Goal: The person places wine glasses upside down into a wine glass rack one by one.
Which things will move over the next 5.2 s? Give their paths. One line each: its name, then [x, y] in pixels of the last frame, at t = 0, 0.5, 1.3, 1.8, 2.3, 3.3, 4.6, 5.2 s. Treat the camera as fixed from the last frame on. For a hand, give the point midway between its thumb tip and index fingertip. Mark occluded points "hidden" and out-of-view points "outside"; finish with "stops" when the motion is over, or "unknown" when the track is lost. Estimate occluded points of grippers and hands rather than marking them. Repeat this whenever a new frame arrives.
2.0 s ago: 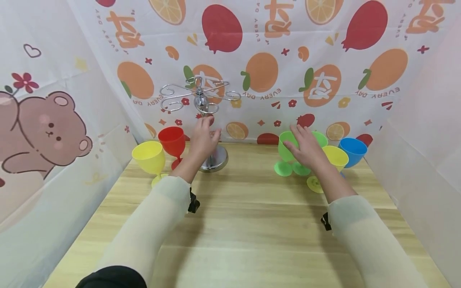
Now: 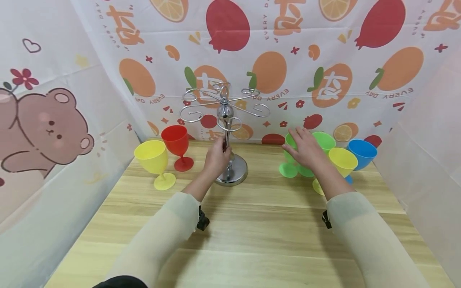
chrome wine glass rack: [227, 130] [237, 133] [246, 132] [245, 133] [249, 124] stops
green plastic wine glass: [290, 153] [290, 153] [290, 153] [289, 155] [288, 161] [269, 165] [263, 157] [262, 155]
left hand: [217, 143] [227, 147] [235, 145] [235, 145] [230, 148] [223, 153] [243, 158] [240, 157]
right hand: [274, 137] [274, 138] [275, 139] [273, 142] [278, 145] [275, 147] [273, 143] [272, 142]

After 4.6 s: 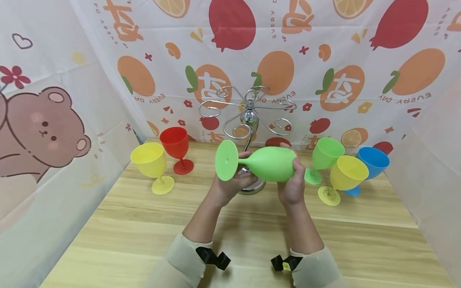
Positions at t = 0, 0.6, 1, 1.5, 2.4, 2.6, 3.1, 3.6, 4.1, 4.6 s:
green plastic wine glass: [267, 164] [265, 162] [265, 161] [262, 162] [258, 164] [257, 163] [256, 162] [256, 159] [256, 156] [255, 153]
left hand: [244, 166] [241, 164] [237, 162] [235, 162] [230, 157] [229, 156] [231, 157] [235, 157] [239, 156] [238, 155]
right hand: [277, 150] [276, 150] [274, 152] [271, 158] [261, 167] [258, 167] [255, 168] [255, 165] [254, 162] [252, 160]

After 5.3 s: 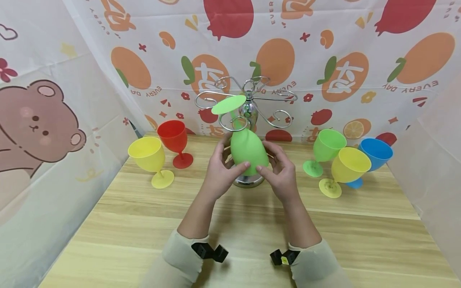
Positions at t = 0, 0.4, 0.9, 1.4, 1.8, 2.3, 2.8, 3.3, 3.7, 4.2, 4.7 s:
chrome wine glass rack: [251, 117] [251, 117] [251, 117] [251, 117] [251, 117] [251, 117] [251, 117] [251, 117] [251, 117] [251, 117] [258, 104]
green plastic wine glass: [247, 146] [245, 146] [246, 148] [245, 147] [245, 147] [241, 149] [240, 150] [239, 152] stops
left hand: [229, 146] [228, 147] [228, 149] [229, 150] [229, 149] [227, 149] [228, 149] [230, 148] [229, 146] [221, 132] [220, 118]
right hand: [248, 155] [247, 154] [248, 154] [247, 156] [245, 157] [240, 160] [238, 159] stops

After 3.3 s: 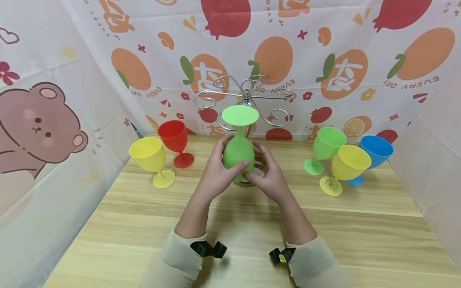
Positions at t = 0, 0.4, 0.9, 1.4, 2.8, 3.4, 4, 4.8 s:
chrome wine glass rack: [247, 100] [247, 100] [247, 100] [248, 100] [250, 126] [249, 128] stops
green plastic wine glass: [238, 150] [239, 151] [238, 153] [239, 153] [227, 147] [223, 145] [217, 141] [215, 138]
left hand: [229, 147] [228, 145] [220, 130] [218, 117] [206, 112] [198, 111] [191, 106] [187, 104]
right hand: [236, 157] [236, 157] [235, 156] [236, 155] [318, 146] [323, 149] [325, 149] [326, 153]

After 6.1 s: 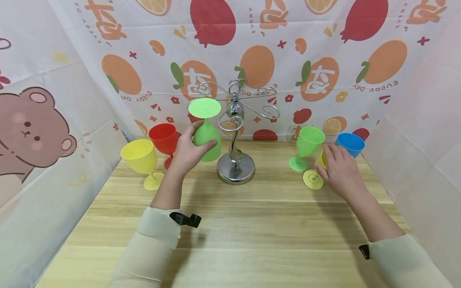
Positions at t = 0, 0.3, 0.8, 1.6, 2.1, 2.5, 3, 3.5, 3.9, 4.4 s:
yellow plastic wine glass: [323, 161] [325, 166] [321, 176] [289, 174] [280, 166] [271, 159] [261, 155] [257, 156] [254, 157] [251, 153]
left hand: [197, 130] [197, 130] [196, 131] [191, 133] [190, 148] [210, 155] [237, 158] [233, 156] [230, 157] [231, 153]
right hand: [309, 157] [312, 164] [309, 173] [294, 168] [286, 161] [278, 156] [270, 156] [260, 159] [251, 163] [247, 160]

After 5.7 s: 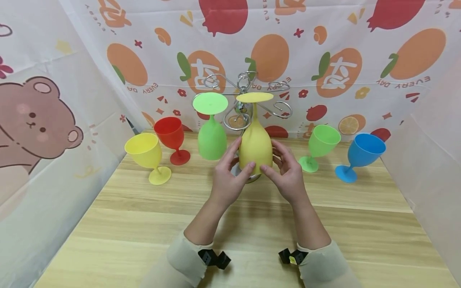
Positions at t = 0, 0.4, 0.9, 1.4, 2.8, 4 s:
yellow plastic wine glass: [256, 144] [252, 144] [250, 143] [248, 143] [248, 145] [244, 147]
right hand: [254, 153] [251, 153] [250, 151] [250, 151] [249, 153] [244, 154]

